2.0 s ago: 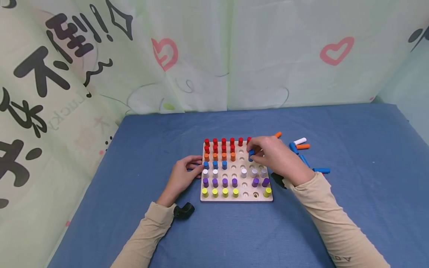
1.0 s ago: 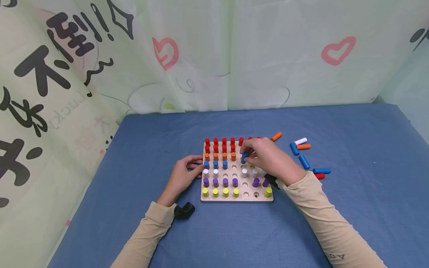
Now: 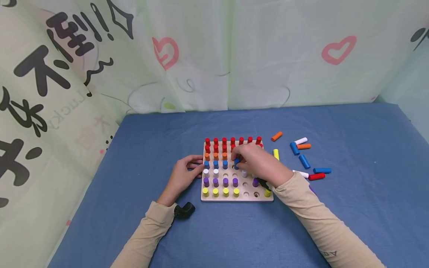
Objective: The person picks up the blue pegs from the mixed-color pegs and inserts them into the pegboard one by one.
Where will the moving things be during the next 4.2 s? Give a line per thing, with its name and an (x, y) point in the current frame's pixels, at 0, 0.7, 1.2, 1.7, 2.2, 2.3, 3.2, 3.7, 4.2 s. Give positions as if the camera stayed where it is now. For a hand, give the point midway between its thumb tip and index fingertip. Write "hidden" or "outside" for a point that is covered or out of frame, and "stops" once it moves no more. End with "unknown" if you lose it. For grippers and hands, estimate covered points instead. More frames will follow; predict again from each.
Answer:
right hand: (239, 164) (238, 164) (236, 164) (236, 164) (239, 163) (240, 162) (253, 160) (260, 157) (263, 157)

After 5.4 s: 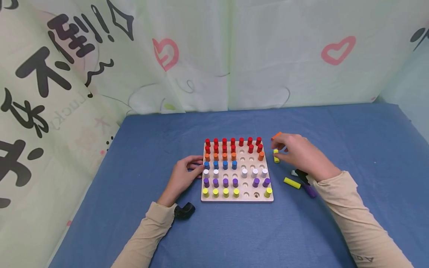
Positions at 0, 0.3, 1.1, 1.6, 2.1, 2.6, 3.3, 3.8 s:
right hand: (277, 153) (282, 152) (292, 155) (297, 156) (300, 159) stops

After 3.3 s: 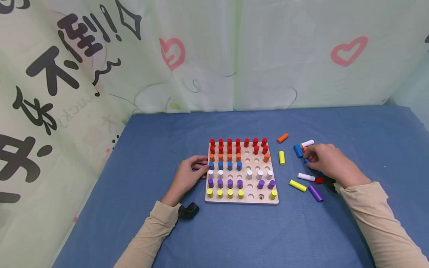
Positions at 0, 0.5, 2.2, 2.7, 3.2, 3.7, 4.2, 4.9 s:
blue peg: (307, 160) (307, 158) (293, 155) (285, 153) (280, 152) (274, 153) (266, 157) (257, 160)
right hand: (309, 162) (308, 161) (292, 157) (286, 156) (282, 155) (275, 156) (268, 157) (259, 160)

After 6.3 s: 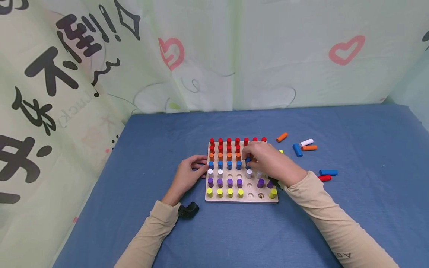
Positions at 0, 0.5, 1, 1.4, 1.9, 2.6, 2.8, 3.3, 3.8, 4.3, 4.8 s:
right hand: (250, 164) (251, 165) (257, 163) (263, 161) (268, 158) (275, 155) (279, 154) (286, 150) (291, 149) (294, 148) (295, 151)

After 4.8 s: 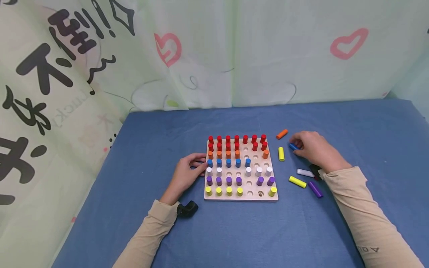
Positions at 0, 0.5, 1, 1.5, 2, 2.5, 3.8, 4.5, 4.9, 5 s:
blue peg: (294, 147) (293, 148) (291, 147) (286, 146) (278, 147) (273, 150) (260, 158) (257, 161) stops
right hand: (295, 148) (295, 149) (293, 149) (288, 148) (281, 150) (276, 153) (264, 159) (261, 163) stops

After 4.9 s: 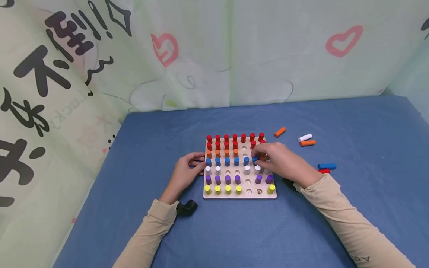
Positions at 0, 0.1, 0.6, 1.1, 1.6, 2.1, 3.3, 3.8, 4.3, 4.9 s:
blue peg: (327, 166) (327, 166) (327, 166) (327, 166) (327, 166) (327, 166) (327, 166) (323, 166) (322, 165) (317, 158)
right hand: (259, 162) (260, 161) (271, 157) (284, 156) (297, 156) (307, 157) (324, 166) (325, 166) (325, 167) (318, 161)

